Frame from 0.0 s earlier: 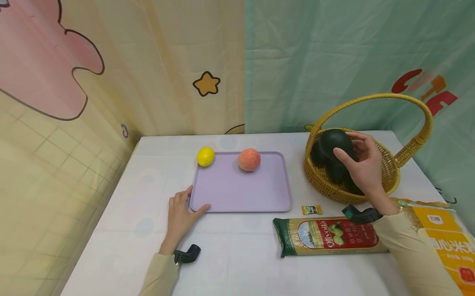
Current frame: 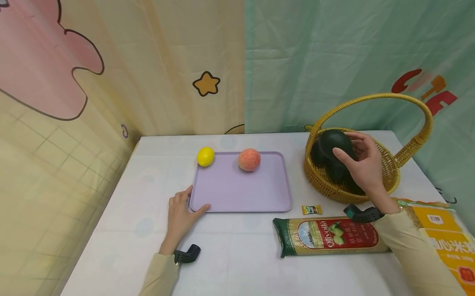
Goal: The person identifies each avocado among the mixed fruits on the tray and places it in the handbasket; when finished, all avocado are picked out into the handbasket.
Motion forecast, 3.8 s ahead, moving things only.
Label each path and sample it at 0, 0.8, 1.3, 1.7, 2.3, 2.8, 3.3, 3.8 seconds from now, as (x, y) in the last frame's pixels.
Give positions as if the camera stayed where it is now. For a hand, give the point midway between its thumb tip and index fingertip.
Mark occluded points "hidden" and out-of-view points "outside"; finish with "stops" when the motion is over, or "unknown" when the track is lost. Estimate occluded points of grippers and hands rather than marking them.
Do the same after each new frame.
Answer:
dark green avocado: (337, 146) (331, 154) (329, 158) (328, 160) (326, 162) stops
right hand: (341, 143) (331, 149) (326, 158) (322, 161) (321, 163) (321, 163) (322, 160) (329, 147)

